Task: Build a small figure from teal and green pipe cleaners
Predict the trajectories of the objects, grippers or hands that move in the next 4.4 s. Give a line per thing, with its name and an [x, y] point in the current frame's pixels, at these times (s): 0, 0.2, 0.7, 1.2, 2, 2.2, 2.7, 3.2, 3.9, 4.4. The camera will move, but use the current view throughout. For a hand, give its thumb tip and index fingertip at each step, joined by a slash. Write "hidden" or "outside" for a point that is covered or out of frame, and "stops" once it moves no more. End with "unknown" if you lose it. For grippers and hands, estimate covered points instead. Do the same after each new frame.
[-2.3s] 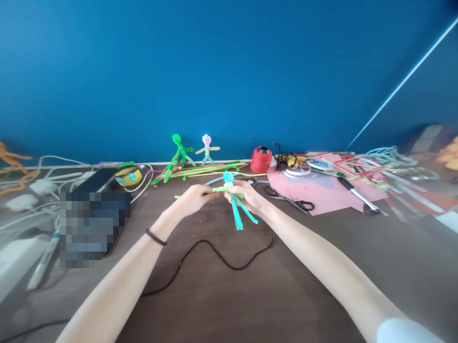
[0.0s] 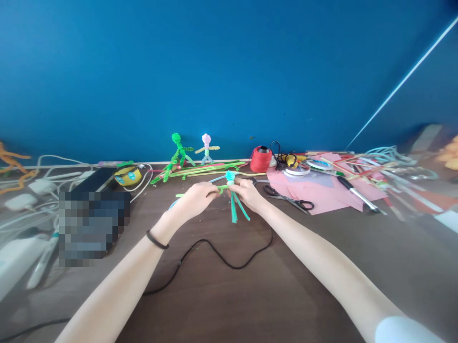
left hand: [217, 193]/[219, 199] [214, 188]/[215, 194] [213, 186]/[211, 193] [215, 191]/[212, 201] [218, 194]/[216, 205] [215, 190]/[217, 196] [214, 187]/[215, 191] [217, 189]/[214, 199] [226, 196]/[225, 207] [220, 188]/[218, 203]

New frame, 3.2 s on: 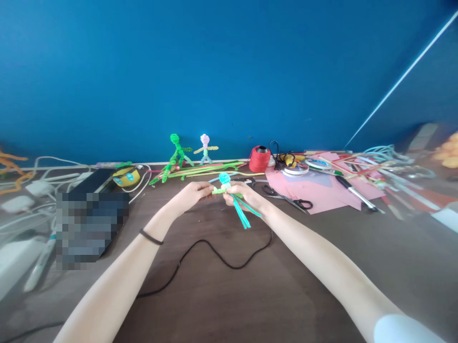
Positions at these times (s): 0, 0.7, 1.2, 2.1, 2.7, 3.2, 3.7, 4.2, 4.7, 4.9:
left hand: [215, 189]/[213, 199] [225, 196]/[224, 207] [219, 189]/[217, 203] [221, 198]/[220, 207] [213, 189]/[212, 198] [220, 197]/[219, 203] [217, 196]/[217, 205] [212, 188]/[214, 196] [217, 194]/[218, 198] [223, 198]/[219, 205]
right hand: [227, 192]/[224, 191] [230, 183]/[229, 184] [226, 185]/[229, 189] [224, 186]/[230, 190] [224, 190]/[229, 193] [226, 184]/[229, 187] [225, 188]/[230, 190] [223, 191]/[228, 192] [225, 185]/[229, 187] [228, 182]/[232, 185]

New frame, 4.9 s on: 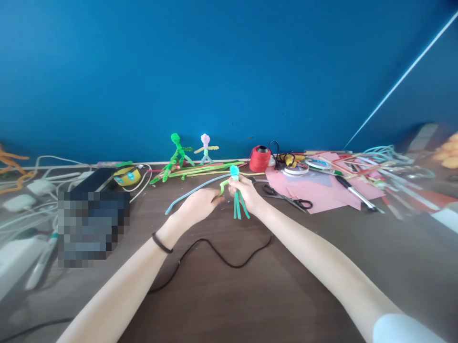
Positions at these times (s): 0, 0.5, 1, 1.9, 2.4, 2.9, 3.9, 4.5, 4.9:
teal and green pipe cleaner figure: [235, 187] [233, 191] [232, 192] [232, 189] [233, 190] [230, 193] [232, 190] [228, 195] [231, 192]
left hand: [223, 198]/[219, 204] [215, 190]/[215, 198] [213, 186]/[211, 191] [223, 200]/[221, 207] [217, 192]/[218, 201] [210, 186]/[212, 194] [222, 198]/[219, 205] [214, 189]/[212, 196] [220, 194]/[218, 206]
right hand: [228, 181]/[232, 184] [225, 187]/[229, 188] [224, 191]/[229, 192] [224, 185]/[228, 189] [226, 186]/[230, 188] [221, 193]/[227, 194] [225, 186]/[229, 189] [220, 196]/[223, 195] [222, 189]/[226, 191]

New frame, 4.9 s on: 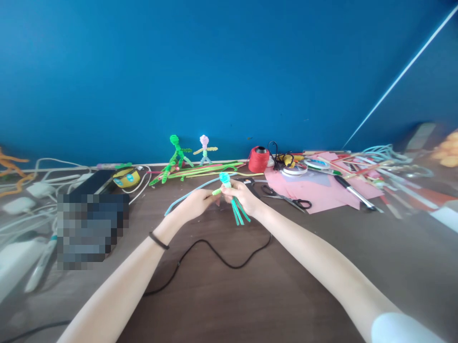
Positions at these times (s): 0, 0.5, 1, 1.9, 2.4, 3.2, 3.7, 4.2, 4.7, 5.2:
left hand: [219, 195]/[217, 206] [221, 202]/[220, 208] [215, 191]/[215, 199] [215, 190]/[214, 198] [221, 190]/[222, 200] [215, 191]/[213, 199] [217, 187]/[212, 200] [224, 198]/[219, 212] [219, 194]/[218, 204] [213, 188]/[212, 196]

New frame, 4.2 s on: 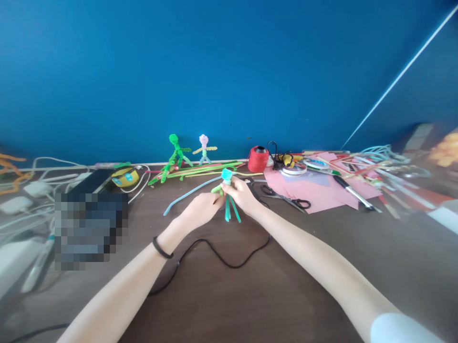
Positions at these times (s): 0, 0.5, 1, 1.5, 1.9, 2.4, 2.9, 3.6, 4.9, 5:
teal and green pipe cleaner figure: [228, 191] [226, 194] [223, 195] [221, 196] [220, 196] [220, 192] [222, 193] [222, 194] [218, 192] [219, 191]
left hand: [223, 197]/[219, 211] [219, 193]/[218, 204] [212, 187]/[212, 195] [212, 186]/[207, 196] [217, 191]/[213, 196] [219, 191]/[212, 202] [220, 200]/[217, 211] [217, 190]/[215, 197] [215, 192]/[213, 192] [217, 192]/[213, 193]
right hand: [222, 184]/[225, 188] [220, 190]/[223, 192] [219, 187]/[221, 191] [216, 192]/[219, 197] [217, 192]/[217, 194] [217, 189]/[222, 190] stops

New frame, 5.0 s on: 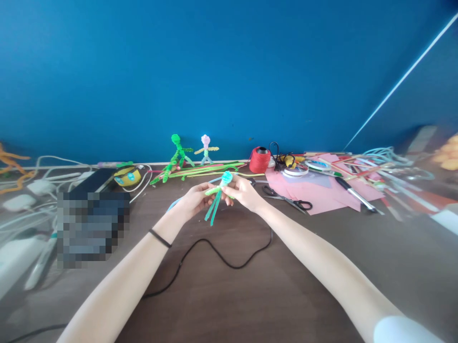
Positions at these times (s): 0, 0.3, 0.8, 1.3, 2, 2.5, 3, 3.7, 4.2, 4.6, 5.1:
left hand: [219, 192]/[215, 193] [224, 191]/[220, 194] [222, 190]/[223, 193] [220, 185]/[214, 197] [217, 191]/[215, 200] [218, 189]/[217, 195] [218, 182]/[209, 190] [215, 183]/[213, 185] [218, 189]/[217, 191] [213, 190]/[215, 189] [219, 185]/[215, 191]
right hand: [221, 188]/[224, 188] [224, 184]/[229, 185] [225, 183]/[229, 185] [222, 185]/[229, 186] [222, 189]/[220, 187] [223, 189]/[222, 188] [219, 193]/[218, 183] [218, 191]/[222, 182] [221, 186]/[225, 179] stops

